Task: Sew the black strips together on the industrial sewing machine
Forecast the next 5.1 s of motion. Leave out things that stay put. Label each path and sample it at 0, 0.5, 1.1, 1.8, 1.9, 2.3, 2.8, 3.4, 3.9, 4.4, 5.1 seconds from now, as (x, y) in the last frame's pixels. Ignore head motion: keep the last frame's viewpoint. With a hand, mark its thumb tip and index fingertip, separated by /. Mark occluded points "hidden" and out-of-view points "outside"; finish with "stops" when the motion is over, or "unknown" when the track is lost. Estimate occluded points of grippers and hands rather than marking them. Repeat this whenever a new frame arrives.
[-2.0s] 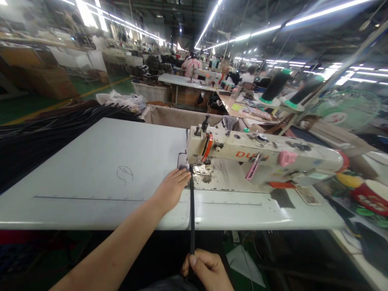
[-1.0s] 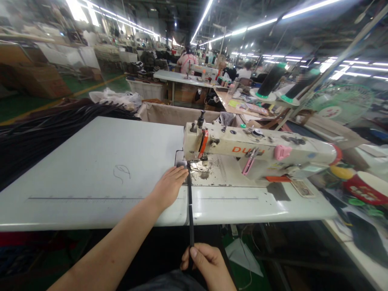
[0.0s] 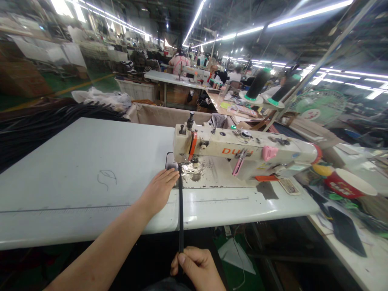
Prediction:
left hand: (168, 183)/(180, 175) (168, 183)/(180, 175) (168, 183)/(182, 175) (167, 183)/(182, 175) (166, 183)/(182, 175) (169, 183)/(182, 178) (169, 183)/(181, 177) (170, 182)/(181, 177) (168, 183)/(181, 176) (169, 182)/(181, 176) (178, 190)/(184, 180)
right hand: (178, 253)/(171, 269) (171, 261)/(164, 275) (167, 262)/(162, 277) (173, 257)/(169, 268) (174, 256)/(171, 270) (177, 253)/(176, 260) (178, 246)/(173, 259) (179, 277)/outside (178, 265)/(173, 285) (179, 255)/(174, 276) (182, 239)/(176, 249)

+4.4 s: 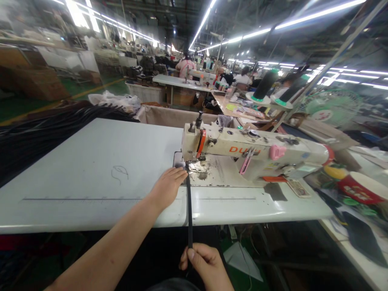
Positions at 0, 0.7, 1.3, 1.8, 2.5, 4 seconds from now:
left hand: (176, 179)/(188, 174) (186, 187)/(191, 178) (187, 187)/(190, 182) (187, 187)/(191, 182) (187, 187)/(190, 183) (187, 186)/(192, 179)
right hand: (188, 248)/(182, 268) (190, 233)/(184, 243) (191, 248)/(184, 270) (189, 249)/(182, 272) (186, 246)/(183, 248) (188, 252)/(180, 272)

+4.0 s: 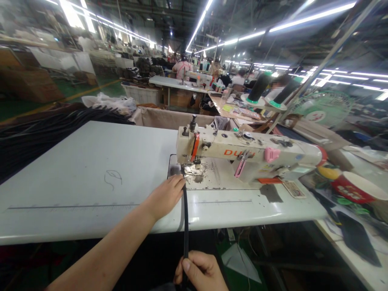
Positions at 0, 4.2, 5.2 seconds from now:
long black strip: (186, 206) (169, 184) (170, 179)
left hand: (182, 190)/(187, 182) (171, 179)/(170, 173) (171, 180)/(173, 174)
right hand: (182, 259)/(174, 280) (216, 215)/(215, 213) (176, 204)/(178, 203)

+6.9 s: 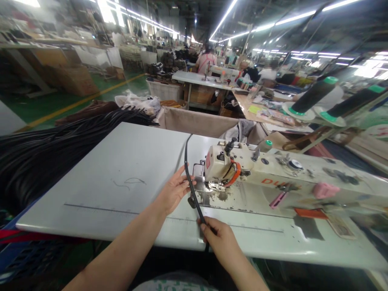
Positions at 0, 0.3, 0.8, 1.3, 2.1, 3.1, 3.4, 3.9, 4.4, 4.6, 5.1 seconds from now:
left hand: (190, 181)/(187, 165) (190, 181)/(187, 164) (190, 182)/(187, 165) (189, 181)/(186, 166) (188, 179)/(184, 176) (185, 178)/(180, 177) (184, 177)/(181, 177) (192, 189)/(185, 174) (195, 193)/(187, 172) (195, 193)/(188, 173) (192, 184)/(191, 177)
right hand: (201, 224)/(198, 230) (201, 224)/(197, 228) (200, 227)/(196, 225) (202, 226)/(199, 224) (202, 223)/(200, 230) (206, 216)/(200, 221) (202, 221)/(199, 222) (201, 227)/(198, 224) (201, 227)/(198, 224) (201, 227)/(198, 224) (198, 233)/(209, 238)

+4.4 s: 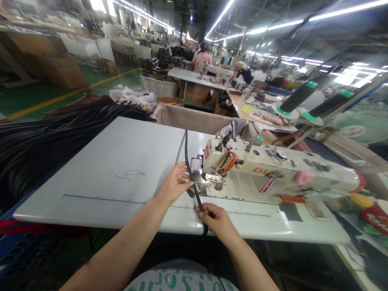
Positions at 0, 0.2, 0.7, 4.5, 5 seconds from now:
left hand: (194, 183)/(187, 164) (194, 183)/(187, 165) (191, 175)/(190, 169) unknown
right hand: (200, 213)/(196, 211) (199, 213)/(196, 211) (197, 218)/(207, 222) unknown

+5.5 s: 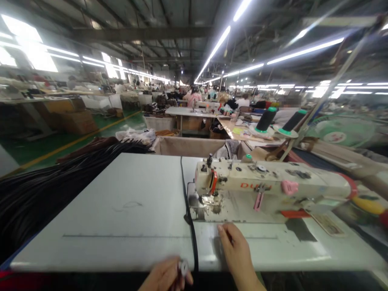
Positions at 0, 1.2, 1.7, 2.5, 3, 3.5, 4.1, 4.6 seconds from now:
metal bobbin case: (183, 268) hidden (183, 220) (179, 218) (177, 219) (194, 229) (198, 237) (198, 237)
bobbin with black thread: (261, 168) (261, 168) (261, 168) (259, 168) (257, 186) (208, 242) (201, 242) (197, 237)
left hand: (184, 254)/(192, 265) (204, 249)/(209, 235) (183, 224)/(184, 214) (178, 219)/(181, 212) (176, 221)/(178, 213) (195, 237)/(195, 220) (200, 247)/(203, 227) (198, 236)/(200, 229)
right hand: (221, 226)/(220, 233) (207, 240)/(201, 235) (260, 192)/(254, 191) (264, 164)/(261, 163) (256, 188)/(250, 182) (211, 236)/(205, 247) (209, 231)/(201, 246) (214, 231)/(218, 247)

